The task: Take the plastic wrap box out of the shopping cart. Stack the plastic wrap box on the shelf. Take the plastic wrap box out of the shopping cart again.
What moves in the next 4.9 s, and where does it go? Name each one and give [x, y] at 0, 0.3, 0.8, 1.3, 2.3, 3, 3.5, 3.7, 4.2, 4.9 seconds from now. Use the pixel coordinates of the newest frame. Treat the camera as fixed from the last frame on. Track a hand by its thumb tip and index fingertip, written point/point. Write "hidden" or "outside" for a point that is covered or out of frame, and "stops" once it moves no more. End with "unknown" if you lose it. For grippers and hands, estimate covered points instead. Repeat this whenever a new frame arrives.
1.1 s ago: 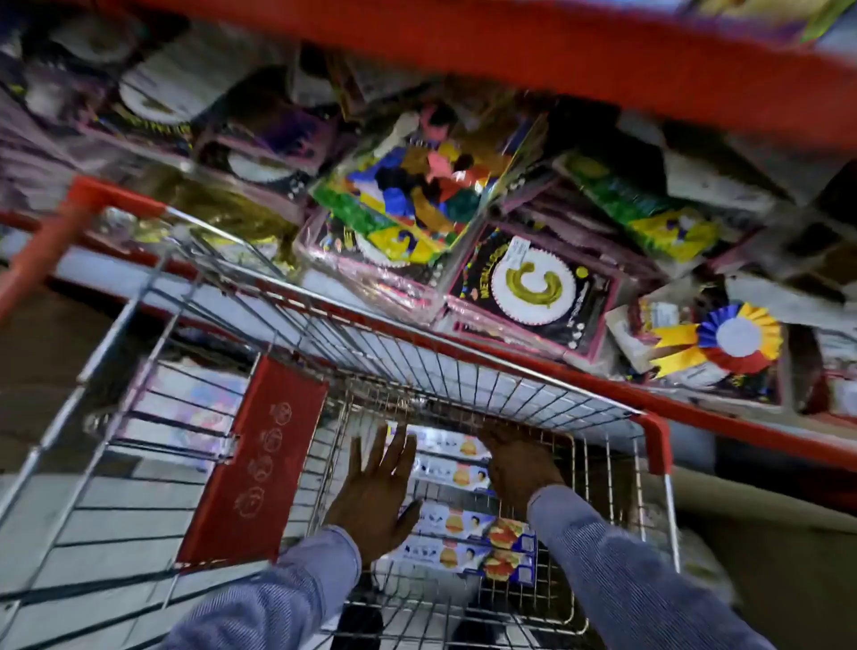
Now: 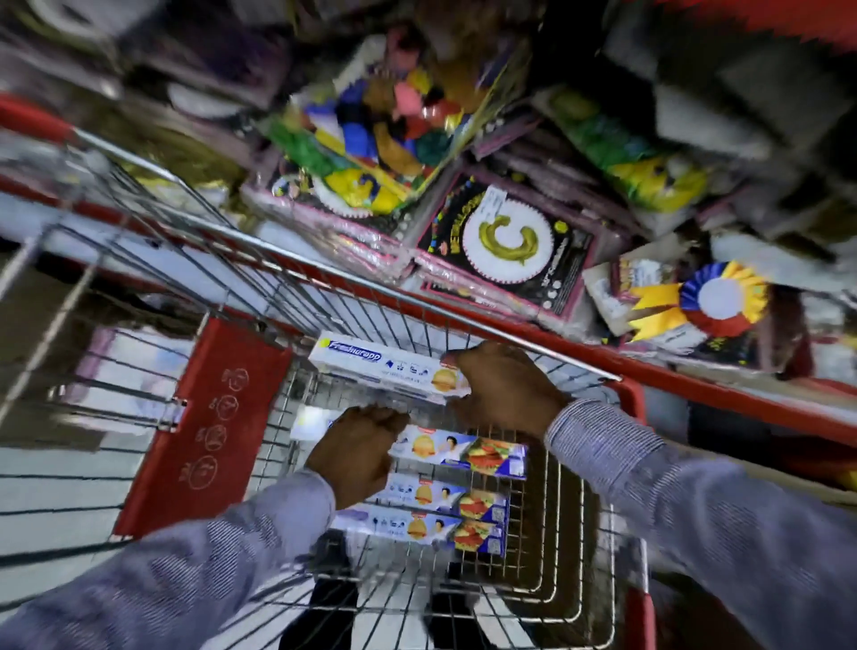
white and blue Freshwrapp box: [422, 378] [405, 209] hidden outside outside stops
white and blue Freshwrapp box: [408, 442] [367, 352] outside outside outside outside outside stops
white and blue Freshwrapp box: [423, 495] [423, 495] [423, 495] [423, 495] [423, 495] [423, 495] [423, 495] [423, 495] [423, 495] [433, 435]
left hand: [378, 463]/[398, 419] [319, 390]/[376, 296] outside outside outside outside [415, 253]/[400, 128] [378, 422]/[364, 343] [353, 526]/[368, 470] [374, 512]/[400, 491]
right hand: [443, 404]/[441, 358] [450, 248]/[459, 204] unknown

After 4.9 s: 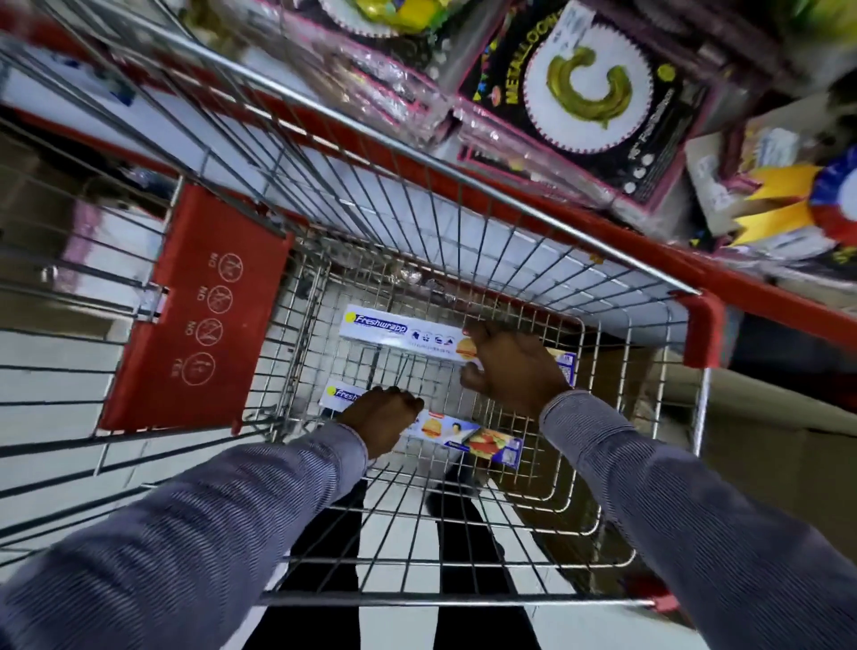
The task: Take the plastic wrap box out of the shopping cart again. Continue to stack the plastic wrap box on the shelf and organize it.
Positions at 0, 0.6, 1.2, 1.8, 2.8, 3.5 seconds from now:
white and blue Freshwrapp box: [422, 423] outside hidden hidden hidden hidden
left hand: [387, 416]/[415, 397] outside unknown

